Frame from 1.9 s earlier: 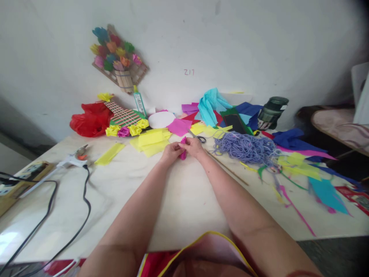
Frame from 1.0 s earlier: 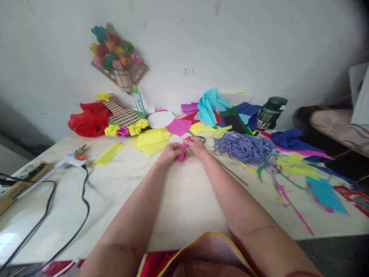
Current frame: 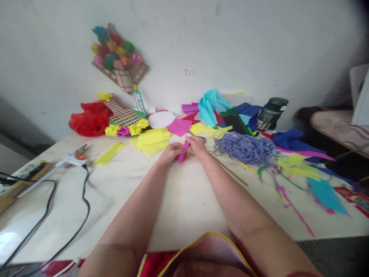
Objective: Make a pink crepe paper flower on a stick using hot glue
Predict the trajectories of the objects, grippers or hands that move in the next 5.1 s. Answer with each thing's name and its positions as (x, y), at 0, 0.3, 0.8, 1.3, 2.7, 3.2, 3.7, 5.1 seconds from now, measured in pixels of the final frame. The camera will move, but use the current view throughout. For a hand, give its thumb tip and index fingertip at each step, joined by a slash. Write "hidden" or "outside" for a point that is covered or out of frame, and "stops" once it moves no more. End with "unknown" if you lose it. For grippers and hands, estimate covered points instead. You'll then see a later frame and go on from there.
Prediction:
pink crepe paper flower: (183, 152) (183, 150) (184, 148) (178, 143) (180, 142) (181, 142) (180, 142) (178, 144)
left hand: (186, 151)/(185, 149) (182, 145)/(185, 147) (182, 148)/(185, 145) (175, 142)/(178, 141) (180, 144)/(180, 142) (179, 140)/(175, 135) (179, 141)/(177, 139) (180, 142)/(178, 142)
right hand: (185, 136)/(191, 144) (185, 134)/(190, 143) (189, 131)/(189, 141) (182, 144)/(182, 141) (182, 143)/(182, 142) (185, 140)/(184, 142) (184, 142)/(183, 142) (201, 144)/(201, 141)

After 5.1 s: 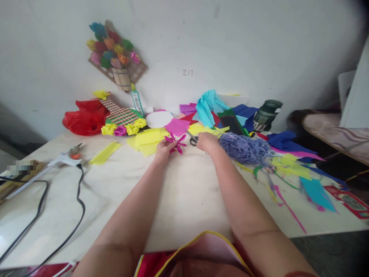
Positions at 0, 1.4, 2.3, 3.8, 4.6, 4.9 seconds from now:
pink crepe paper flower: (176, 144) (175, 143) (180, 146) (181, 150) stops
thin wooden stick: hidden (187, 127) (187, 129) (180, 135) stops
left hand: (178, 142)/(176, 142) (177, 141)/(174, 141) (167, 133)/(177, 138) (181, 148)/(179, 138) stops
right hand: (199, 144)/(198, 141) (189, 134)/(187, 136) (187, 140)/(189, 143) (183, 142)/(188, 146) stops

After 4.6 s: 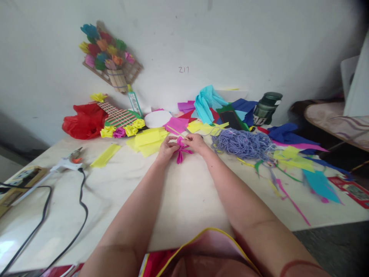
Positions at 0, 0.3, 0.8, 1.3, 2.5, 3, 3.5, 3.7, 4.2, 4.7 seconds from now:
thin wooden stick: (178, 134) (178, 134) (178, 134) (178, 134) (184, 139) (185, 141) stops
left hand: (181, 147)/(176, 140) (181, 147)/(178, 140) (182, 146)/(177, 142) (182, 145)/(178, 143) (181, 144)/(179, 144) (182, 146)/(180, 146) (182, 147)/(181, 147) (181, 148)/(182, 146) (177, 144)/(177, 147) (179, 144)/(177, 148)
right hand: (182, 141)/(187, 143) (182, 141)/(188, 143) (181, 141)/(188, 143) (181, 138)/(182, 141) (183, 141)/(179, 138) (185, 144)/(180, 141) (185, 145)/(179, 144) stops

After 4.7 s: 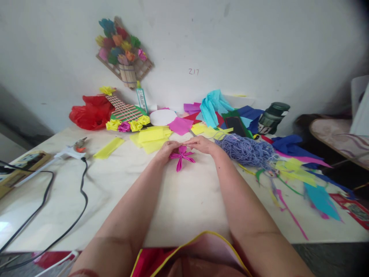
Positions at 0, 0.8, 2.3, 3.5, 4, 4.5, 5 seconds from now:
thin wooden stick: (190, 143) (190, 143) (212, 142) (215, 141) (215, 141) (215, 143) (215, 144)

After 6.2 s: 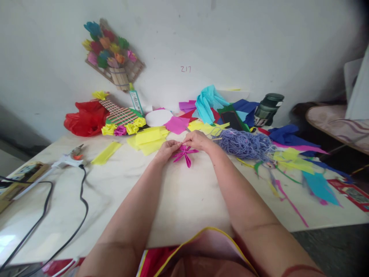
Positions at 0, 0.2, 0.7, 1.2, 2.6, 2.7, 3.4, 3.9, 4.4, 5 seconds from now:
thin wooden stick: (212, 140) (212, 140) (212, 138) (211, 141) (194, 147) (194, 147) (193, 147) (193, 147) (211, 139) (212, 141)

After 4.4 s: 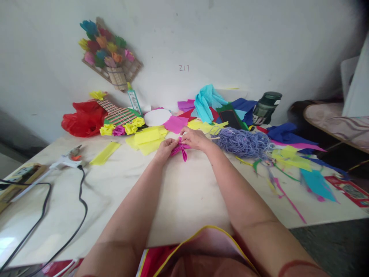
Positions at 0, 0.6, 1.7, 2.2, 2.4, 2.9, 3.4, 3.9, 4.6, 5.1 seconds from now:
right hand: (182, 141)/(182, 143) (184, 143)/(183, 145) (181, 145)/(179, 146) (180, 146)/(174, 145) (180, 147)/(175, 147) (179, 144)/(177, 147) (179, 145)/(178, 147) (178, 146)/(176, 146) (179, 143)/(177, 145) (179, 142)/(178, 144)

